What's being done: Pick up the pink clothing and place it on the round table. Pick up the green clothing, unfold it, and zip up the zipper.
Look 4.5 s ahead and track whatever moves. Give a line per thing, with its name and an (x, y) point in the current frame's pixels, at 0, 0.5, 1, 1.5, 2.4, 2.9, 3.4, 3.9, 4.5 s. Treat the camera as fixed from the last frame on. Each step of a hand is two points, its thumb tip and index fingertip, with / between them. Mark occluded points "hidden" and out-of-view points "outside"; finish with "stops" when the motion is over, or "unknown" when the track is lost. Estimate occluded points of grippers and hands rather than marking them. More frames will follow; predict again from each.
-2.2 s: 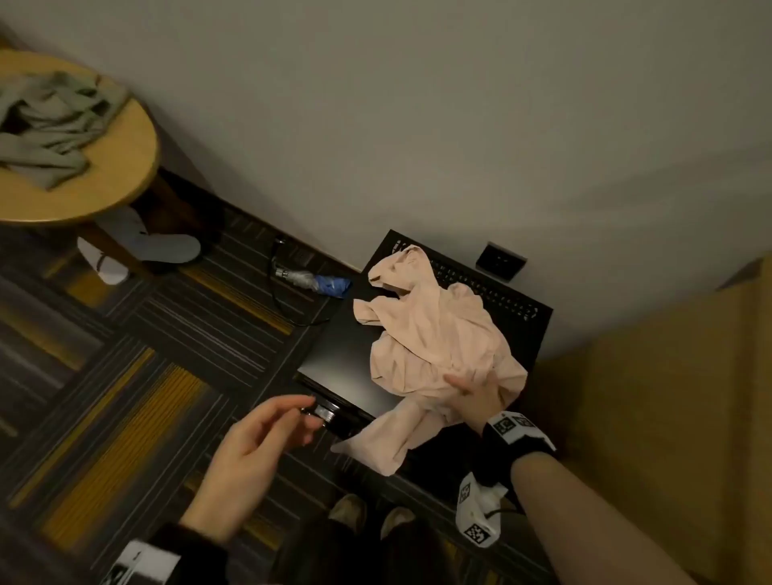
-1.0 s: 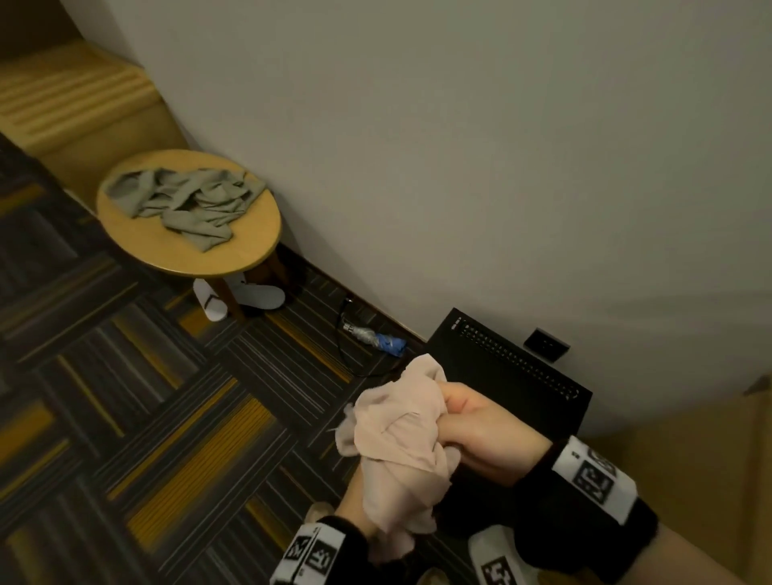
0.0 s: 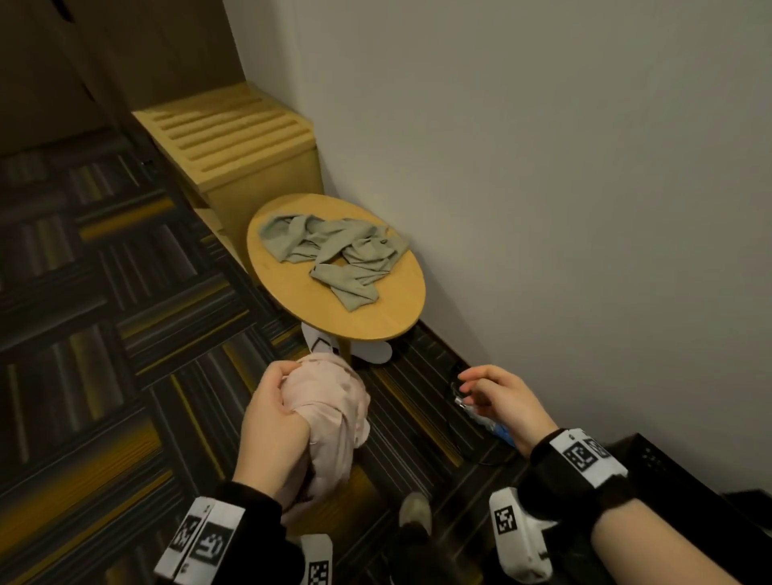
pink clothing: (323, 422) (267, 263) (247, 161) (273, 184) (294, 200) (268, 144) (171, 34) outside outside
green zip-up jacket: (339, 253) (339, 253) (339, 253) (339, 253) (333, 221) (296, 174) (188, 86) (94, 31) outside
left hand: (322, 397)/(316, 371) (235, 276)/(239, 249) (238, 197)/(241, 173) (262, 198)/(266, 178) (297, 206)/(298, 181) (285, 152)/(287, 134) (174, 55)/(163, 28) outside outside
right hand: (470, 386)/(455, 379) (370, 271)/(360, 268) (349, 241)/(350, 237) (347, 251)/(371, 241) (335, 228)/(337, 215) (297, 156)/(292, 137) (290, 152)/(280, 148) (213, 101)/(204, 98) (200, 57)/(193, 55)

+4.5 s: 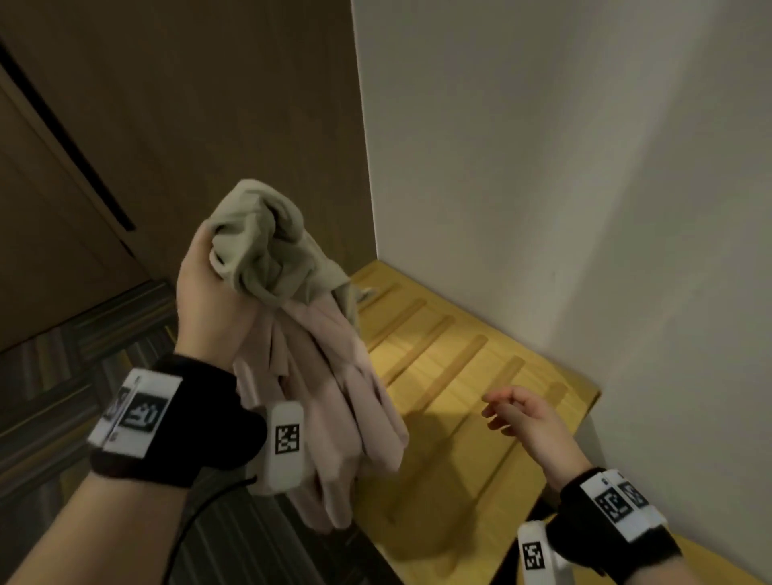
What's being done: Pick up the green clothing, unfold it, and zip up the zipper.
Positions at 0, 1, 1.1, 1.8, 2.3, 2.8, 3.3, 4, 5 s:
pink clothing: (328, 398) (253, 169) (264, 195) (276, 255) stops
green zip-up jacket: (275, 251) (331, 222) (335, 246) (340, 260) (387, 196) (448, 257) (434, 272) (408, 246) (411, 255)
left hand: (262, 235)/(250, 203) (302, 196)/(304, 197) (309, 217)/(309, 219) (313, 228)/(316, 232) (375, 155)/(398, 129) (399, 147)/(405, 154) (403, 182)/(416, 167) (429, 140)/(444, 132) (411, 175)/(425, 104)
right hand: (497, 403)/(482, 404) (404, 312)/(395, 306) (406, 321)/(397, 315) (415, 363)/(405, 354) (412, 281)/(443, 249) (547, 274)/(539, 246) (591, 264)/(573, 212) (486, 246)/(493, 202) (478, 192)/(453, 183)

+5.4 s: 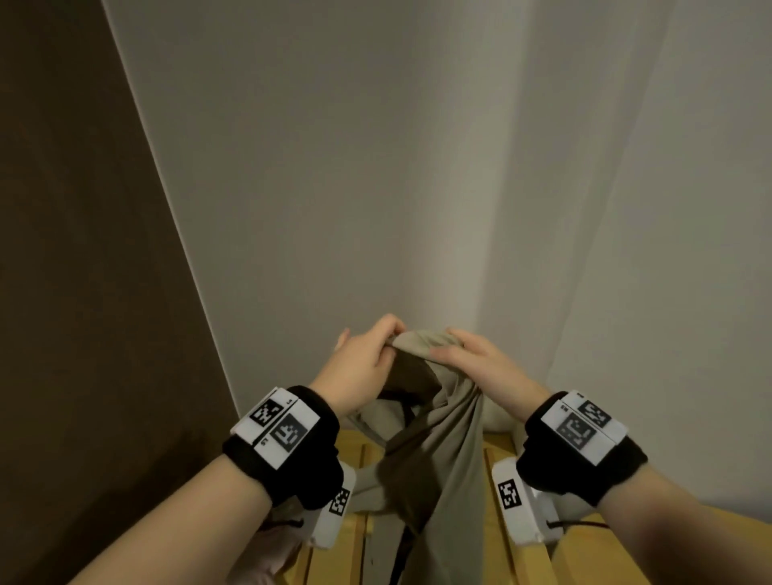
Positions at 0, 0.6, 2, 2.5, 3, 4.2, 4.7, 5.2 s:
green zip-up jacket: (431, 449) (445, 428) (424, 422) (473, 427) (433, 420) (432, 467) (444, 435) (463, 409)
left hand: (391, 343)/(407, 342) (375, 310)/(389, 297) (337, 307)/(332, 289) (466, 356)/(472, 341) (429, 271)/(437, 276) (451, 316)/(442, 300) (423, 406)/(411, 375) (429, 403)/(424, 383)
right hand: (422, 350)/(424, 355) (520, 356)/(509, 342) (559, 305)/(537, 298) (491, 292)/(472, 286) (433, 373)/(439, 357) (421, 364)/(421, 370) (461, 286)/(446, 301) (485, 252)/(470, 254)

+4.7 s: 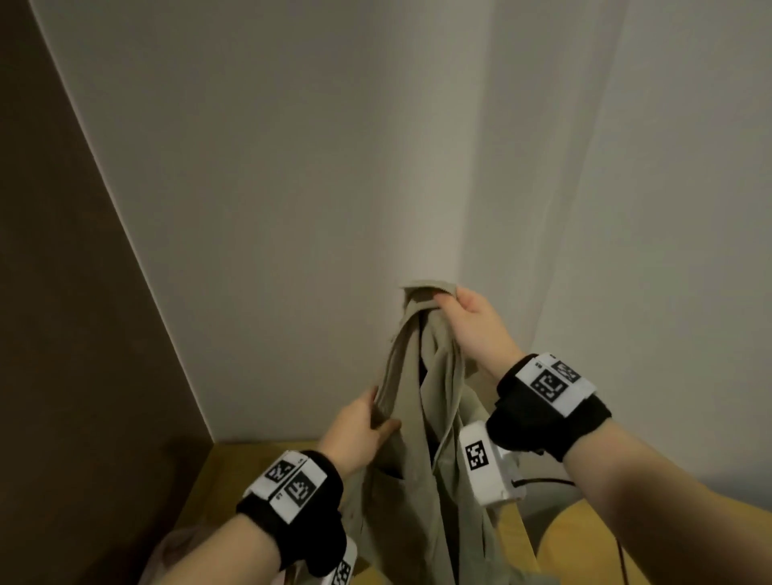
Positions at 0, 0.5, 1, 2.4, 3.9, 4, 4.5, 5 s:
green zip-up jacket: (422, 446) (441, 419) (440, 432) (407, 458) (403, 466) (400, 467) (386, 479) (390, 480)
left hand: (400, 417)/(387, 384) (406, 413)/(400, 392) (402, 485)/(396, 459) (336, 384)/(339, 376) (359, 369)/(360, 386) (348, 364)/(341, 386) (360, 355)/(358, 388) (389, 383)/(410, 390)
right hand: (433, 291)/(419, 307) (455, 255)/(440, 258) (495, 272)/(476, 279) (452, 355)/(462, 358) (404, 391)/(387, 385) (405, 382)/(393, 352) (383, 421)/(362, 393) (379, 379)/(377, 389)

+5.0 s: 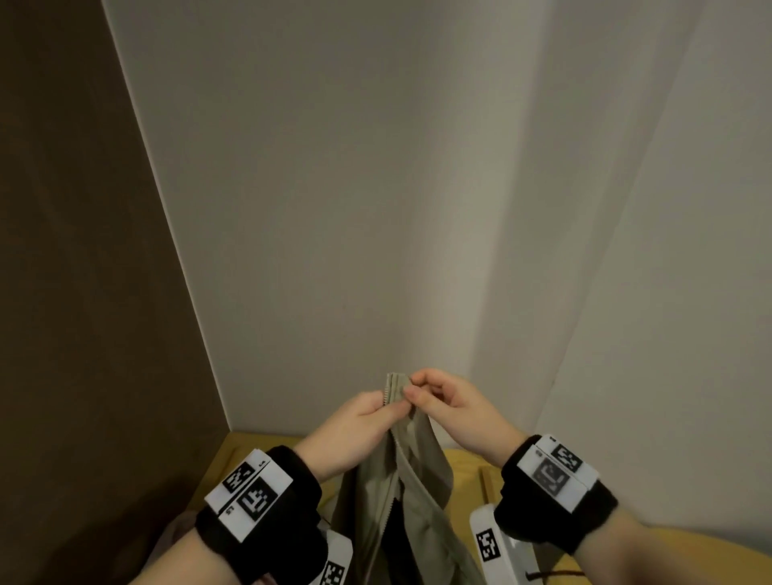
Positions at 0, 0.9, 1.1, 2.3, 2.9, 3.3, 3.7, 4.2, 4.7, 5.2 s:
green zip-up jacket: (404, 495) (405, 497) (405, 498) (393, 516) (389, 520) (377, 509) (360, 471) (385, 469) (417, 508) (404, 492)
left hand: (411, 395)/(432, 404) (380, 383)/(400, 389) (387, 384)/(405, 391) (396, 395)/(395, 414) (389, 395)/(380, 415) (351, 354)/(346, 368) (260, 306)/(261, 323) (236, 370)/(232, 382) (416, 403)/(402, 398) (373, 381)/(375, 383)
right hand: (401, 390)/(398, 399) (405, 381)/(404, 395) (398, 384)/(397, 394) (395, 387)/(394, 385) (379, 430)/(393, 438) (392, 442)/(407, 464) (463, 470)/(479, 492) (519, 386)/(516, 400) (407, 378)/(412, 388) (457, 365)/(462, 379)

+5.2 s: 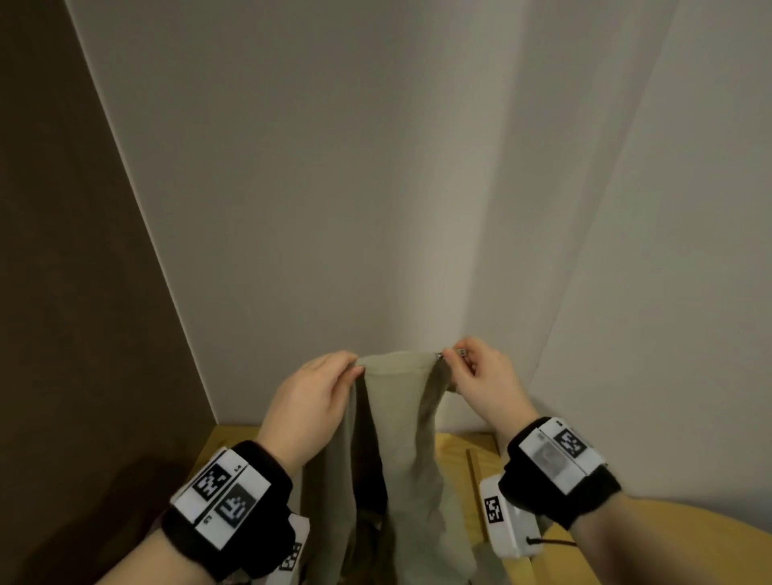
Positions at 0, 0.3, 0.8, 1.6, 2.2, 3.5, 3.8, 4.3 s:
green zip-up jacket: (392, 476) (391, 461) (430, 452) (383, 427) (395, 423) (360, 465) (363, 466) (373, 461)
left hand: (359, 367)/(361, 370) (327, 383)/(333, 379) (389, 399)/(380, 346) (376, 329)/(382, 333) (334, 306)/(348, 321) (269, 367)/(299, 336) (255, 344)/(272, 337) (299, 373)/(304, 379)
right hand: (444, 350)/(448, 363) (483, 325)/(484, 335) (422, 320)/(413, 324) (420, 402)/(415, 403) (443, 357)/(443, 372) (429, 397)/(461, 393) (434, 408)/(474, 394) (463, 387)/(478, 374)

